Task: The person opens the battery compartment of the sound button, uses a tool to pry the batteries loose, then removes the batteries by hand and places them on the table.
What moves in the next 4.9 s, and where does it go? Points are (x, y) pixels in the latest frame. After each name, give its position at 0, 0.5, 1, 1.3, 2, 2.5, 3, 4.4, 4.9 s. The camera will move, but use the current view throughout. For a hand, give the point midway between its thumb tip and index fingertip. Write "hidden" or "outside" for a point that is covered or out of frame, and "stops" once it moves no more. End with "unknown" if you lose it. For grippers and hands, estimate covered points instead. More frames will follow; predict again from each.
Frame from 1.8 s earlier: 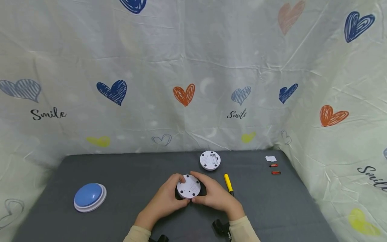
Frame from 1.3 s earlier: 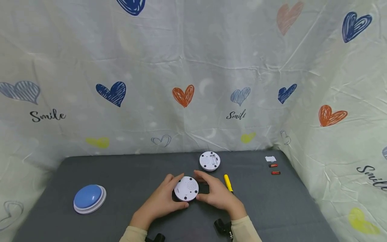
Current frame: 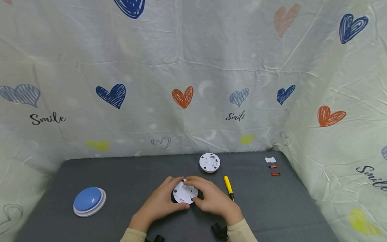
right hand: (177, 188) (174, 195) stops

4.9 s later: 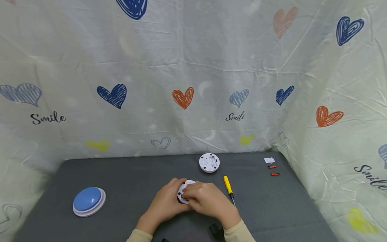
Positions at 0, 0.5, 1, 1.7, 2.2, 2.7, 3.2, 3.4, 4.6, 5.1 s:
white battery cover: (189, 195) (191, 194) (194, 193) (206, 183) (233, 170) (261, 171) (278, 180) (279, 180) hidden (278, 181)
right hand: (175, 195) (177, 194) (182, 191) (195, 183) (220, 170) (246, 169) (263, 178) (264, 179) (251, 159) (227, 159)

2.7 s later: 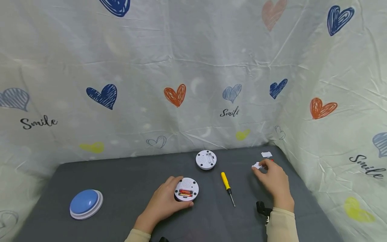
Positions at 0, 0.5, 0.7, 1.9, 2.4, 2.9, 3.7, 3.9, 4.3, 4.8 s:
white battery cover: (257, 166) (275, 174) (276, 175) hidden (274, 176) stops
yellow-handled screwdriver: (228, 188) (228, 188) (228, 188) (228, 188) (228, 188) (228, 188) (227, 182) (228, 181) (228, 168) (211, 169)
right hand: (243, 165) (261, 174) (261, 174) (247, 155) (223, 156) (208, 173) (211, 180) (214, 176) (213, 164) (197, 167)

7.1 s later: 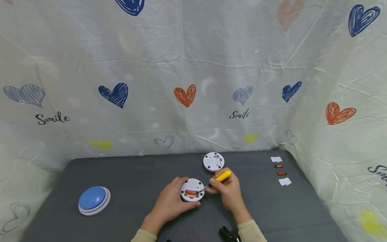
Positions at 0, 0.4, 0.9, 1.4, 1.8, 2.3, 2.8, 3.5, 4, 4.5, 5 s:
red and black battery: (191, 196) (192, 195) (192, 196) (193, 197) (193, 198) (200, 197) (196, 191) (194, 191) stops

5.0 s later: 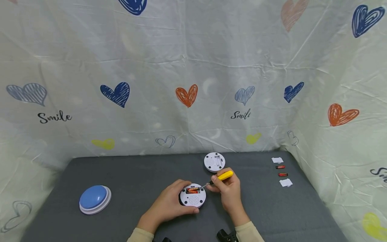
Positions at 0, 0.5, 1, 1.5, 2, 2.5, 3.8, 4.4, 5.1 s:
yellow-handled screwdriver: (215, 180) (218, 181) (220, 178) (229, 174) (237, 186) (234, 193) (235, 197) stops
left hand: (185, 193) (185, 193) (185, 193) (185, 193) (185, 193) (186, 193) (186, 192) (187, 193) (193, 198)
right hand: (202, 174) (203, 174) (206, 171) (217, 161) (217, 172) (214, 183) (211, 174) (187, 182) (183, 193)

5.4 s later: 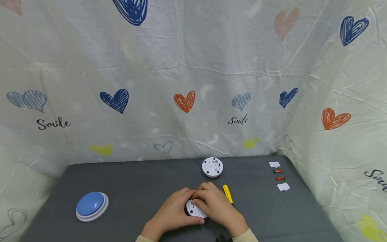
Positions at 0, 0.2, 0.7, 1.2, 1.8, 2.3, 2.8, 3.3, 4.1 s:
red and black battery: (195, 198) (194, 197) (198, 194) (229, 175) (279, 172) (292, 188) (292, 190) (289, 191) hidden
right hand: (181, 198) (182, 195) (185, 191) (212, 176) (266, 173) (276, 186) (275, 186) (273, 185) (266, 167)

